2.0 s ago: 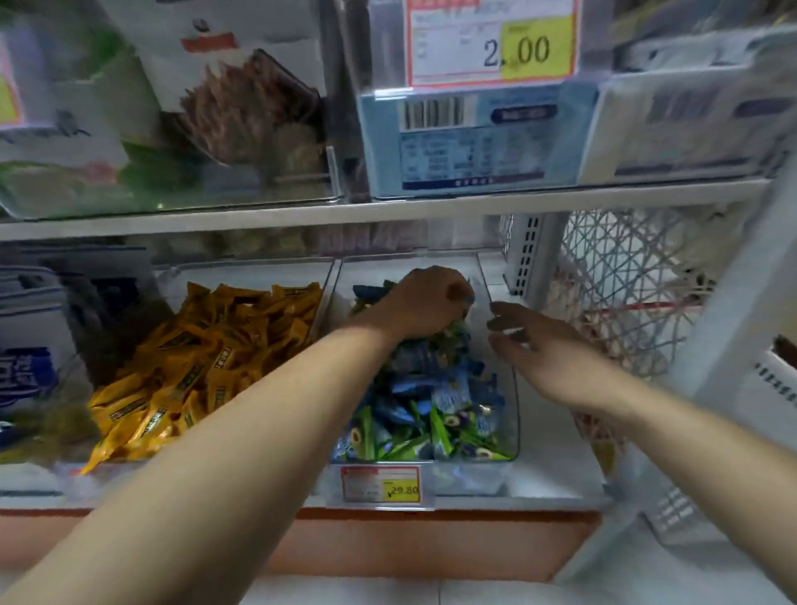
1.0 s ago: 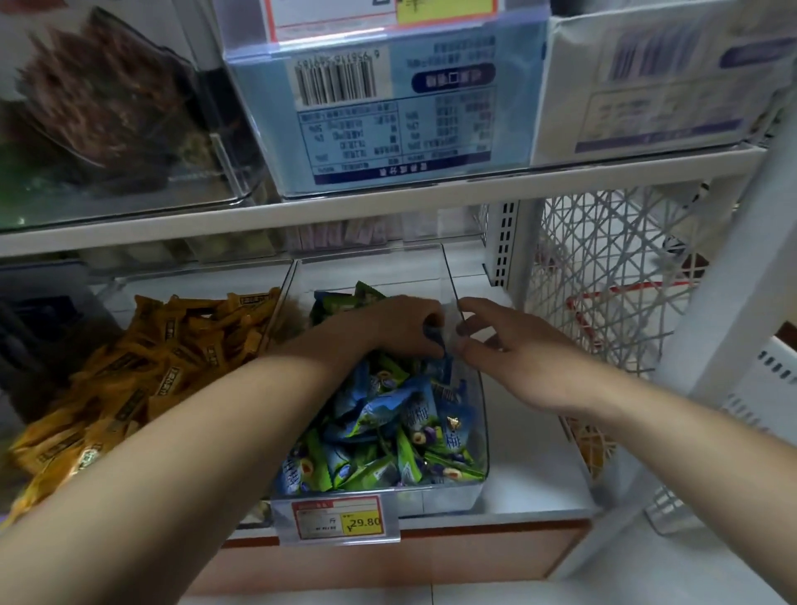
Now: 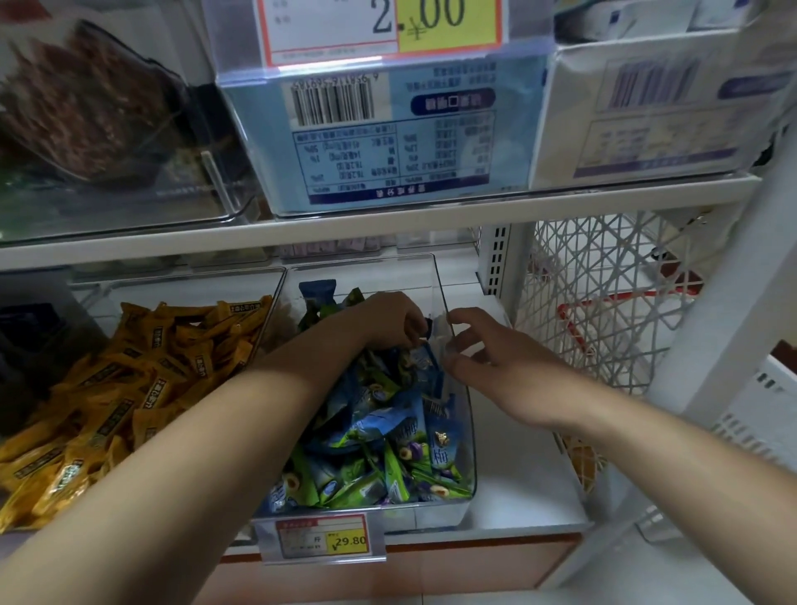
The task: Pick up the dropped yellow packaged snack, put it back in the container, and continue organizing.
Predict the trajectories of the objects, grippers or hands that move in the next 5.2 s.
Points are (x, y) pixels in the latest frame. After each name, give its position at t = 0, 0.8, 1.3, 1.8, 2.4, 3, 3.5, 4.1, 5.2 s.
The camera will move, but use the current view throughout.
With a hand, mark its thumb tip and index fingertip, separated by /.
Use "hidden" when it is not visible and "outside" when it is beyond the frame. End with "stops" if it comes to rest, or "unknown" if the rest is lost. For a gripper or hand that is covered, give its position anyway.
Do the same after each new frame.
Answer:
yellow wrapped snack: hidden hidden (396, 277) (454, 287) (451, 309) (449, 305) (453, 305) (464, 305) (353, 323)
handful of yellow wrapped snacks: hidden hidden hidden hidden hidden (402, 377) (428, 380) (430, 381) (327, 363)
left hand: (411, 346)/(423, 329) (428, 362)/(428, 345) (414, 287)/(420, 276) (405, 308)/(411, 304) (433, 396)/(427, 371) (370, 316)/(372, 283) (434, 393)/(411, 370) (422, 391)/(398, 384) (345, 312)/(346, 327)
right hand: (437, 353)/(439, 310) (436, 357)/(439, 313) (425, 341)/(435, 277) (461, 296)/(452, 285) (460, 316)/(444, 314) (459, 309)/(442, 307) (465, 310)/(447, 308) (475, 310)/(456, 310) (347, 334)/(357, 328)

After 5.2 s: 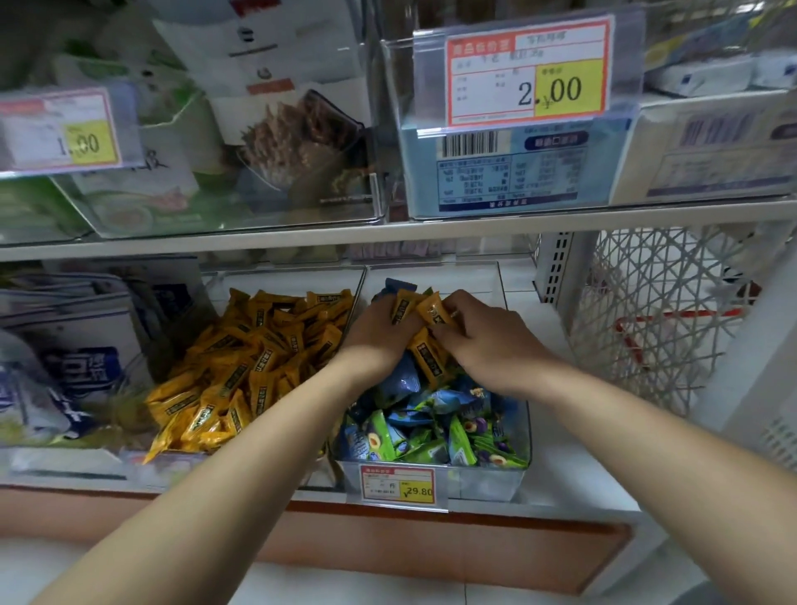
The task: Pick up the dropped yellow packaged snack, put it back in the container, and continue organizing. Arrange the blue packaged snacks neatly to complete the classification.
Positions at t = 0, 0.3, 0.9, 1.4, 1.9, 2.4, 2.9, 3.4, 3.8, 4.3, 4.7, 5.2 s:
yellow wrapped snack: (435, 312) (437, 325) (433, 340) (436, 319) (456, 278) (312, 301) hidden hidden hidden hidden hidden hidden
handful of yellow wrapped snacks: (420, 339) (416, 344) (395, 326) (395, 314) (370, 302) (217, 327) hidden hidden hidden hidden hidden hidden
yellow wrapped snack: hidden hidden hidden hidden hidden hidden hidden hidden hidden hidden (469, 358) (432, 287)
left hand: (425, 303)/(426, 317) (409, 299)/(415, 314) (399, 316)/(407, 315) (415, 341)/(415, 317) (381, 291)/(380, 279) (256, 313)/(260, 312) (229, 334)/(227, 313) (458, 327)/(458, 324) (489, 364)/(485, 369) (465, 357)/(465, 356) (472, 373)/(475, 367) (456, 301)/(448, 282)
right hand: (430, 321)/(437, 317) (423, 331)/(435, 342) (403, 347)/(413, 342) (400, 340)/(438, 342) (421, 284)/(423, 296) (285, 315)/(304, 330) (316, 353)/(318, 332) (496, 334)/(504, 298) (495, 337)/(502, 293) (497, 339)/(503, 297) (496, 342)/(503, 299) (449, 309)/(451, 297)

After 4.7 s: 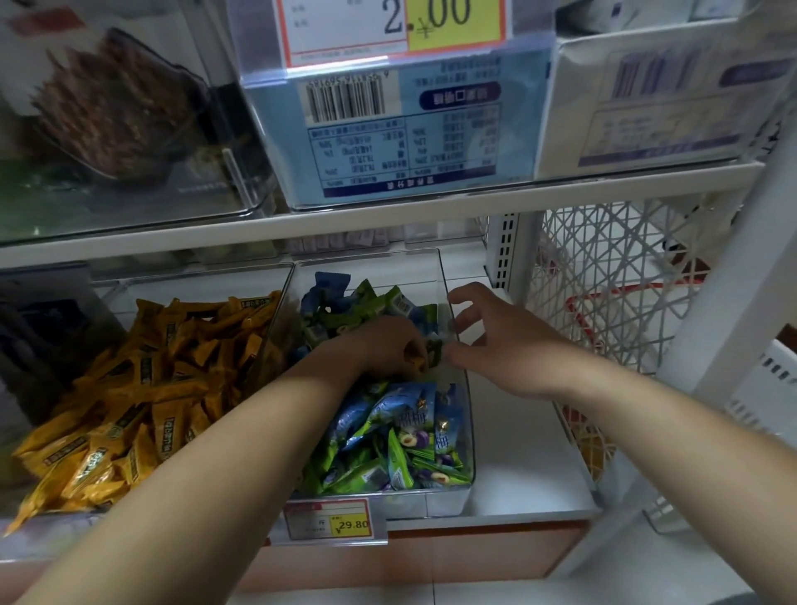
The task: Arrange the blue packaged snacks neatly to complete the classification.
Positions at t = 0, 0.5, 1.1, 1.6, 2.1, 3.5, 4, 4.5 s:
yellow wrapped snack: (416, 357) (355, 287) hidden hidden hidden hidden hidden hidden
left hand: (420, 373)/(423, 367) (384, 301)/(376, 280) (250, 362)/(249, 340) (275, 389)/(262, 343) (275, 389)/(263, 340) (217, 317)/(220, 305) (265, 360)/(258, 320) (275, 365)/(274, 336)
right hand: (436, 343)/(443, 292) (374, 312)/(378, 297) (263, 418)/(279, 388) (337, 377)/(367, 359) (330, 351)/(334, 319) (312, 332)/(300, 327) (306, 323)/(304, 312) (312, 350)/(323, 331)

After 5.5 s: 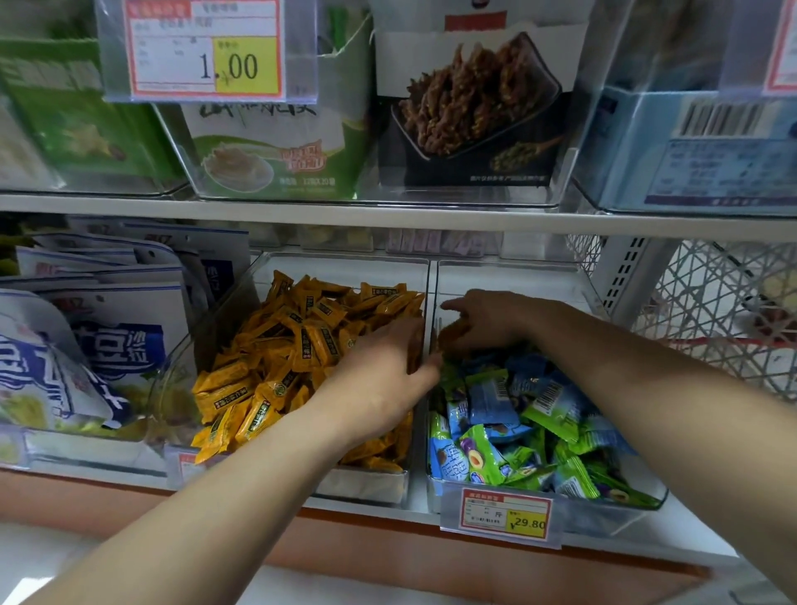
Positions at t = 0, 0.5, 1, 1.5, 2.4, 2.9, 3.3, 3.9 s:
yellow wrapped snack: (451, 333) (448, 343) (466, 284) (512, 311) (418, 290) hidden hidden hidden
left hand: (441, 352)/(437, 322) (442, 353)/(433, 318) (449, 354)/(438, 313) (515, 344)/(501, 267) (389, 297)/(376, 294) (448, 366)/(440, 334) (448, 370)/(436, 327) (448, 369)/(435, 329)
right hand: (443, 349)/(443, 305) (444, 359)/(446, 327) (457, 301)/(459, 303) (504, 313)/(500, 338) (421, 307)/(418, 278) (450, 345)/(442, 327) (453, 328)/(446, 326) (440, 365)/(451, 356)

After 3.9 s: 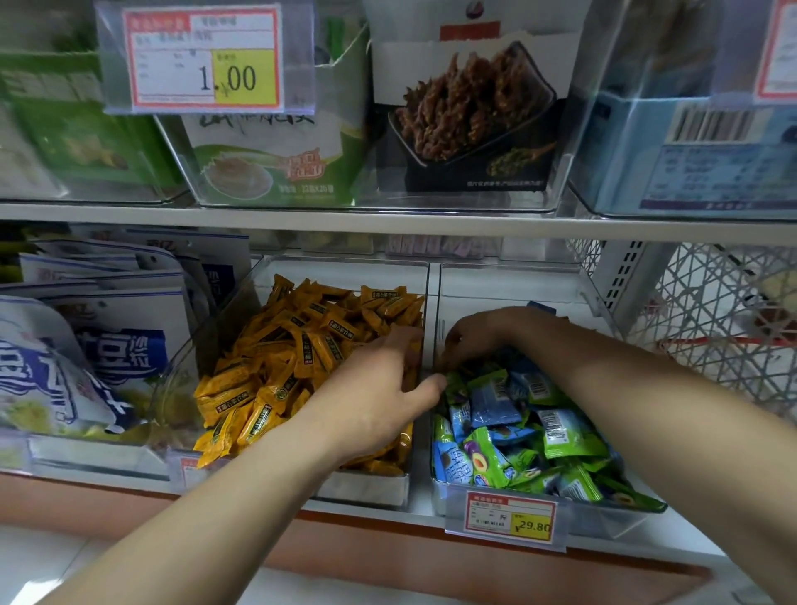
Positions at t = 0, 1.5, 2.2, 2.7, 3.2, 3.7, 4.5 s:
small bunch of yellow wrapped snacks: hidden (514, 319) (356, 305) hidden hidden hidden hidden
yellow wrapped snack: hidden hidden hidden (454, 365) (458, 363) (434, 302) (412, 319)
left hand: (448, 372)/(435, 332) (515, 329)/(508, 296) (349, 305)/(341, 271) (420, 338)/(407, 293) (443, 367)/(437, 337) (448, 318)/(445, 290) (431, 328)/(427, 310)
right hand: (440, 368)/(451, 358) (537, 286)/(510, 305) (376, 293)/(378, 291) (468, 305)/(462, 302) (458, 369)/(453, 359) (457, 274)/(449, 287) (478, 357)/(469, 330)

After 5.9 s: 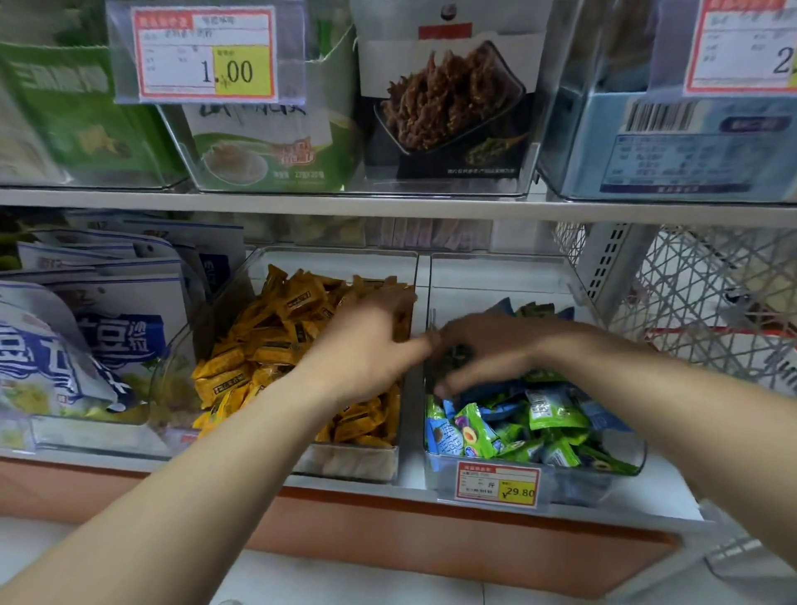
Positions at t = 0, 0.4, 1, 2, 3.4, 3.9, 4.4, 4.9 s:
yellow wrapped snack: hidden hidden hidden (452, 389) (488, 297) (421, 283) hidden hidden
yellow wrapped snack: hidden hidden hidden hidden (449, 414) (449, 414) (452, 415) (452, 311)
left hand: (438, 333)/(419, 292) (445, 352)/(428, 319) (445, 351)/(428, 322) (444, 351)/(431, 328) (507, 332)/(481, 256) (440, 294)/(427, 266) (381, 319)/(377, 276) (466, 320)/(459, 298)
right hand: (431, 387)/(422, 369) (479, 332)/(480, 324) (438, 400)/(434, 382) (491, 302)/(495, 271) (497, 309)/(503, 292) (475, 300)/(465, 325) (440, 399)/(445, 395) (457, 293)/(454, 297)

